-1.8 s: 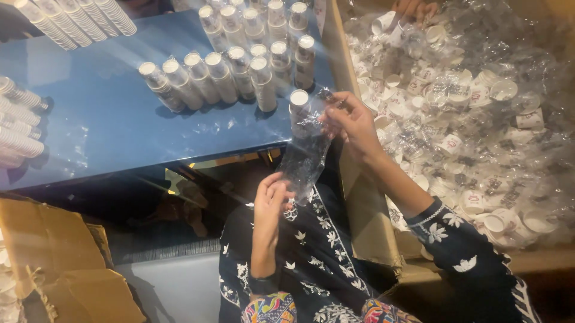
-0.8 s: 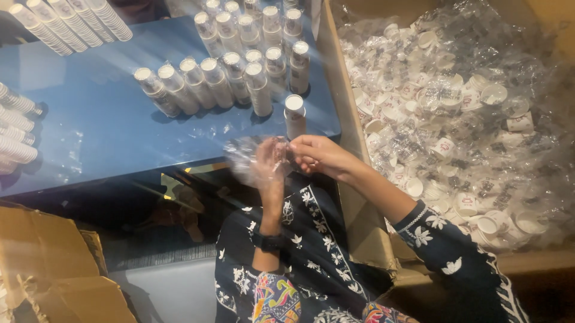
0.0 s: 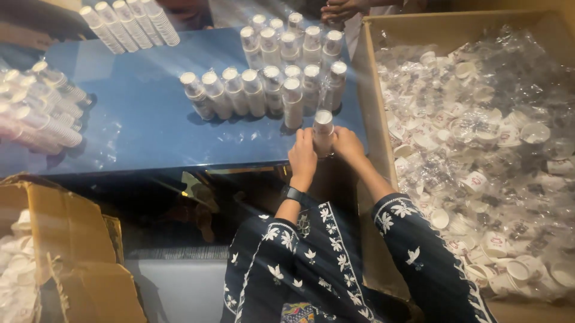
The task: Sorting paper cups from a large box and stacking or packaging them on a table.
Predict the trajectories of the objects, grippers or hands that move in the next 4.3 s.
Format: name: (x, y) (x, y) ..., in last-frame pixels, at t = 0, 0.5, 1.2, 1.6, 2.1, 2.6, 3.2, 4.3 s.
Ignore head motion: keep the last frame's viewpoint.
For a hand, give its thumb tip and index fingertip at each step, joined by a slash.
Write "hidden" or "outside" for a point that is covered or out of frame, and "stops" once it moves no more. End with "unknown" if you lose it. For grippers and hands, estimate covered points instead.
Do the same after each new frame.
clear plastic sleeve: (323, 121) (319, 134) (318, 191) (295, 224) (304, 189) (301, 198) (293, 184) (290, 159)
stack of white paper cups: (323, 134) (319, 138) (313, 184) (297, 217) (302, 183) (296, 191) (291, 181) (291, 165)
left hand: (311, 140)/(312, 133) (307, 147)/(306, 149) (284, 155)/(285, 152) (291, 176)/(291, 173) (280, 176)/(279, 171) (256, 174)/(248, 163) (301, 185)/(289, 158) (290, 150)/(286, 143)
right hand: (332, 131)/(330, 129) (329, 136)/(327, 140) (314, 145)/(311, 148) (308, 176)/(311, 179) (305, 173)/(306, 165) (292, 184)/(297, 177) (300, 181)/(301, 175) (307, 181)/(297, 149)

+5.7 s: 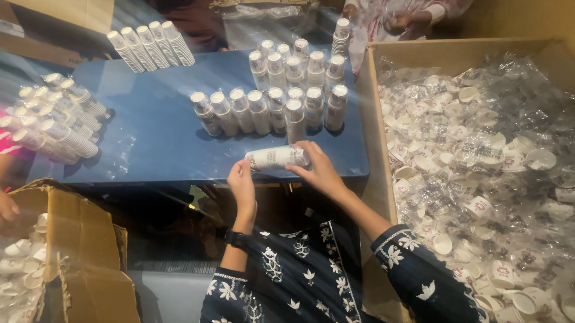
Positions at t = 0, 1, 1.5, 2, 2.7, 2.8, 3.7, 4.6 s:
clear plastic sleeve: (278, 158) (273, 135) (267, 127) (274, 114) stops
stack of white paper cups: (275, 158) (273, 135) (267, 127) (274, 114) stops
left hand: (245, 161)/(249, 159) (290, 150)/(267, 143) (280, 149)/(256, 139) (290, 151)/(269, 141) (369, 170)/(344, 141) (420, 168)/(404, 135) (448, 157)/(450, 150) (471, 176)/(485, 153)
right hand: (288, 168)/(296, 145) (296, 165)/(290, 159) (295, 165)/(290, 158) (297, 174)/(287, 166) (433, 210)/(424, 205) (430, 212)/(420, 204) (435, 197)/(438, 187) (494, 169)/(487, 170)

